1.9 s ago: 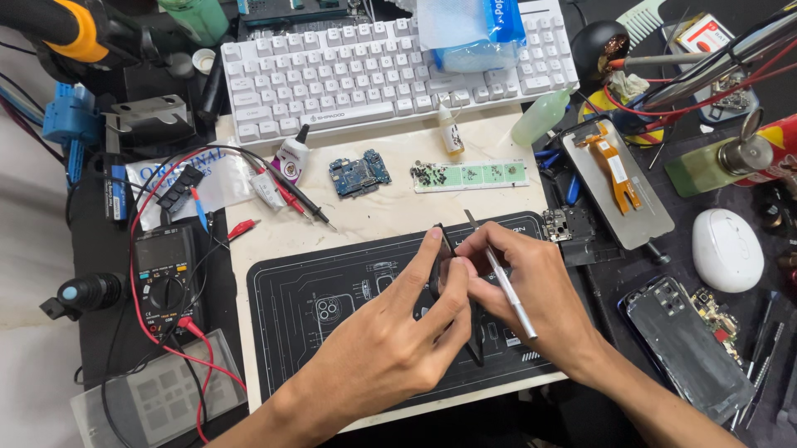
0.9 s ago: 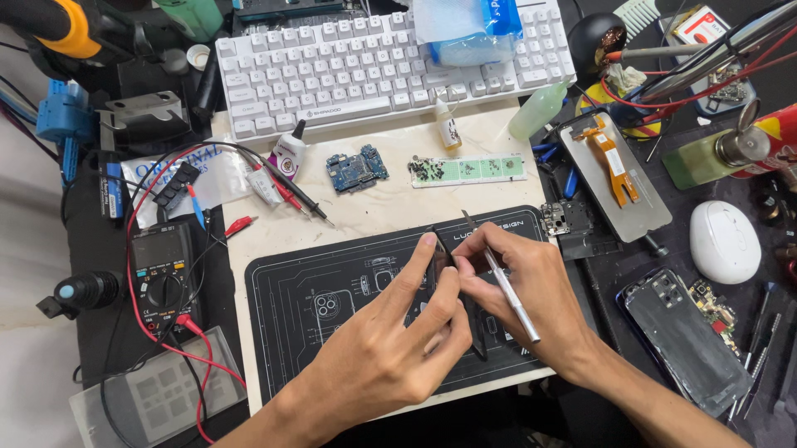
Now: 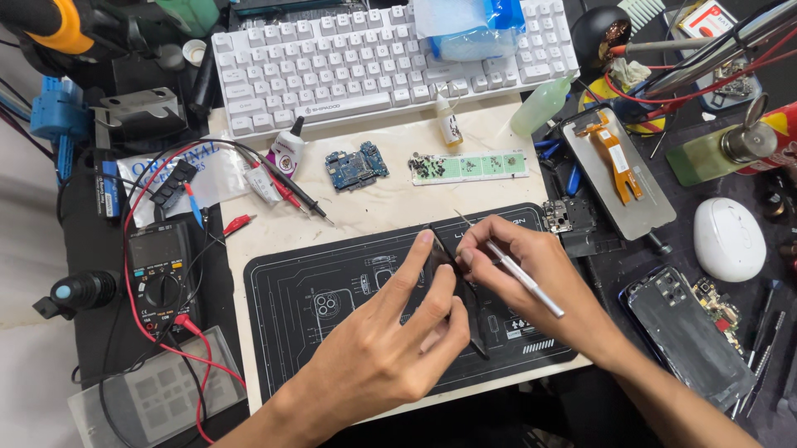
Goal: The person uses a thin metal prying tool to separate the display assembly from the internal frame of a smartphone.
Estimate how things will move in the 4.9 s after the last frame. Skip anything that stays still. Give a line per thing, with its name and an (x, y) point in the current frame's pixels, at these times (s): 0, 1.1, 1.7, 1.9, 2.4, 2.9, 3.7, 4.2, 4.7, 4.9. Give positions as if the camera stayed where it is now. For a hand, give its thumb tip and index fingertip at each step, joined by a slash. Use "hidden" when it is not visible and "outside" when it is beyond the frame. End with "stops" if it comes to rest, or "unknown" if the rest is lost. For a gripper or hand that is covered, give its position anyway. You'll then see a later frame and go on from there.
black smartphone frame: (458, 291) (422, 286) (407, 291) (411, 289) (410, 290) (408, 290) stops
thin metal prying tool: (511, 265) (471, 252) (520, 319) (512, 352) (508, 343) (503, 340) (492, 331) (485, 324) (472, 312) (485, 324)
left hand: (441, 327)/(444, 307) (376, 315)/(394, 297) (373, 308)/(382, 284) (370, 309)/(394, 281) (370, 309)/(403, 283) (369, 310)/(400, 284) (366, 315)/(399, 287) (371, 316)/(399, 290) (368, 314)/(399, 288) (362, 313)/(399, 290)
right hand: (467, 257)/(467, 259) (424, 257)/(426, 258) (486, 299)/(479, 287) (485, 337)/(484, 321) (477, 329)/(483, 315) (469, 334)/(471, 308) (456, 327)/(459, 303) (453, 324)/(454, 298) (442, 306)/(447, 287) (452, 320)/(453, 296)

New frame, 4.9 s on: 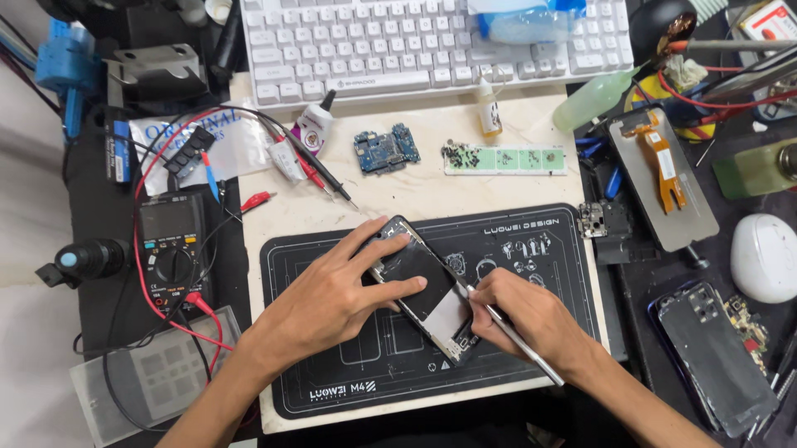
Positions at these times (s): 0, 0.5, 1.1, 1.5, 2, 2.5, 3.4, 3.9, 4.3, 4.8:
thin metal prying tool: (506, 326) (503, 326) (499, 324) (491, 320) (490, 316) (489, 314) (489, 318) (485, 315) (490, 317) (479, 307)
right hand: (470, 319)/(475, 295) (468, 318)/(474, 295) (461, 303)/(468, 285) (458, 303)/(465, 283) (460, 302)/(471, 287) (458, 302)/(466, 282) (459, 306)/(466, 286) (459, 303)/(467, 286) (456, 303)/(465, 287) (454, 296)/(462, 282)

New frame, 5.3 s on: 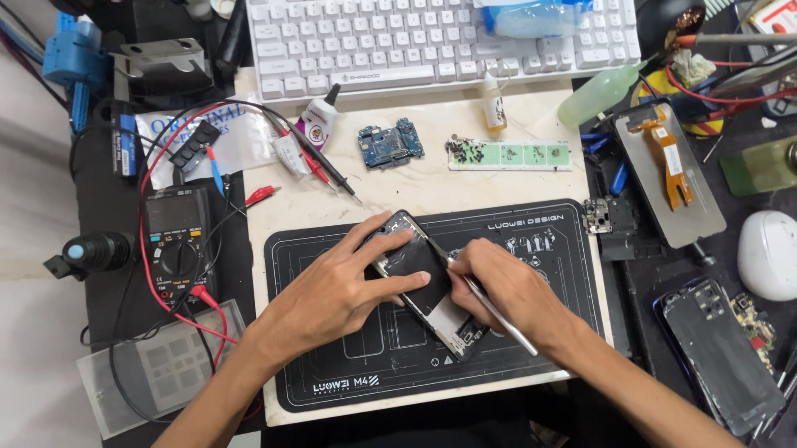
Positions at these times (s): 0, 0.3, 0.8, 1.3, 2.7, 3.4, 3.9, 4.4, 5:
thin metal prying tool: (482, 297) (481, 296) (481, 299) (512, 303) (528, 333) (522, 329) (522, 325) (519, 320) (523, 327)
right hand: (451, 287)/(464, 273) (452, 287)/(463, 273) (450, 287)/(465, 273) (475, 281)/(478, 258) (495, 323)/(499, 304) (493, 324)/(499, 304) (488, 324)/(499, 308) (485, 318)/(495, 305) (490, 315)/(497, 303)

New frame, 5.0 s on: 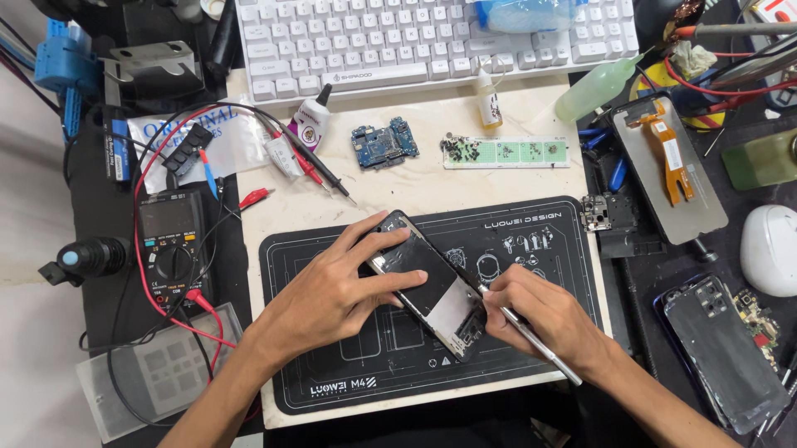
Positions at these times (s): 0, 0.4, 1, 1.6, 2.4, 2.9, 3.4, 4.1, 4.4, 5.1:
thin metal prying tool: (519, 326) (514, 325) (511, 326) (502, 319) (518, 341) (525, 347) (525, 346) (513, 336) (503, 326) (493, 312)
right hand: (486, 315)/(493, 302) (480, 316)/(490, 303) (480, 311)/(491, 305) (476, 310)/(483, 301) (481, 326)/(490, 313) (486, 326)/(497, 317) (488, 327)/(499, 318) (475, 318)/(485, 303) (464, 312)/(475, 295) (462, 300)/(470, 286)

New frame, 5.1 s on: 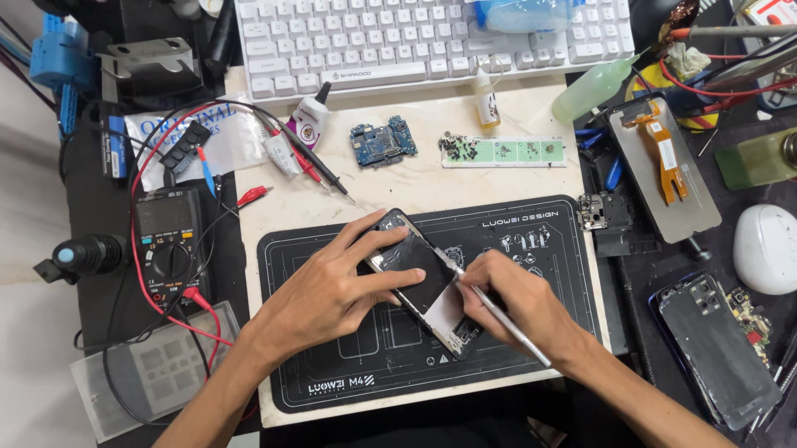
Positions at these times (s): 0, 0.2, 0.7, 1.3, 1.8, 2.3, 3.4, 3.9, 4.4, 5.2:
thin metal prying tool: (493, 309) (518, 311) (536, 338) (530, 333) (533, 333) (529, 334) (517, 319) (509, 326) (504, 321) (488, 309)
right hand: (462, 297)/(471, 283) (487, 293)/(484, 271) (495, 307)/(503, 296) (491, 313)/(501, 301) (493, 312)/(500, 303) (489, 316)/(499, 301) (477, 295)/(488, 287) (474, 309)/(480, 291) (469, 308)/(477, 291) (457, 296)/(465, 280)

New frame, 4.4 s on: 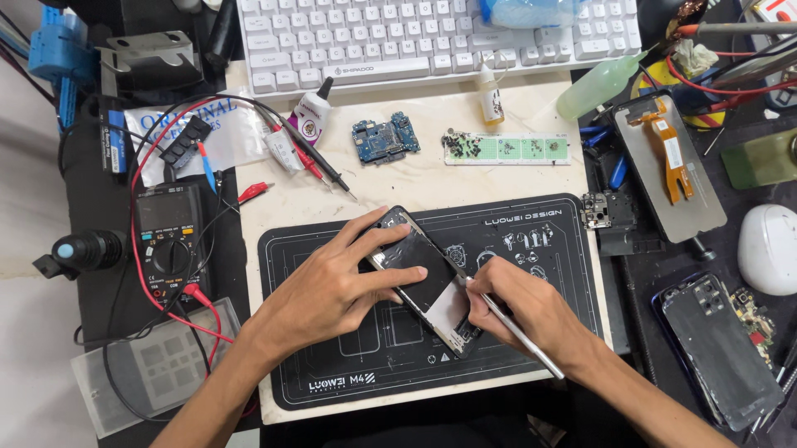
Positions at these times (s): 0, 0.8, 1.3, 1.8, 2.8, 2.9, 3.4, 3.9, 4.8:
thin metal prying tool: (506, 320) (490, 307) (484, 302) (480, 302) (472, 290) (481, 299) (471, 289) (469, 287) (500, 313)
right hand: (471, 306)/(479, 289) (459, 294)/(467, 278) (453, 288)/(460, 269) (440, 281)/(451, 267) (442, 283)/(453, 266) (442, 287)/(455, 271) (443, 280)/(452, 267) (440, 273)/(447, 258) (464, 294)/(476, 287)

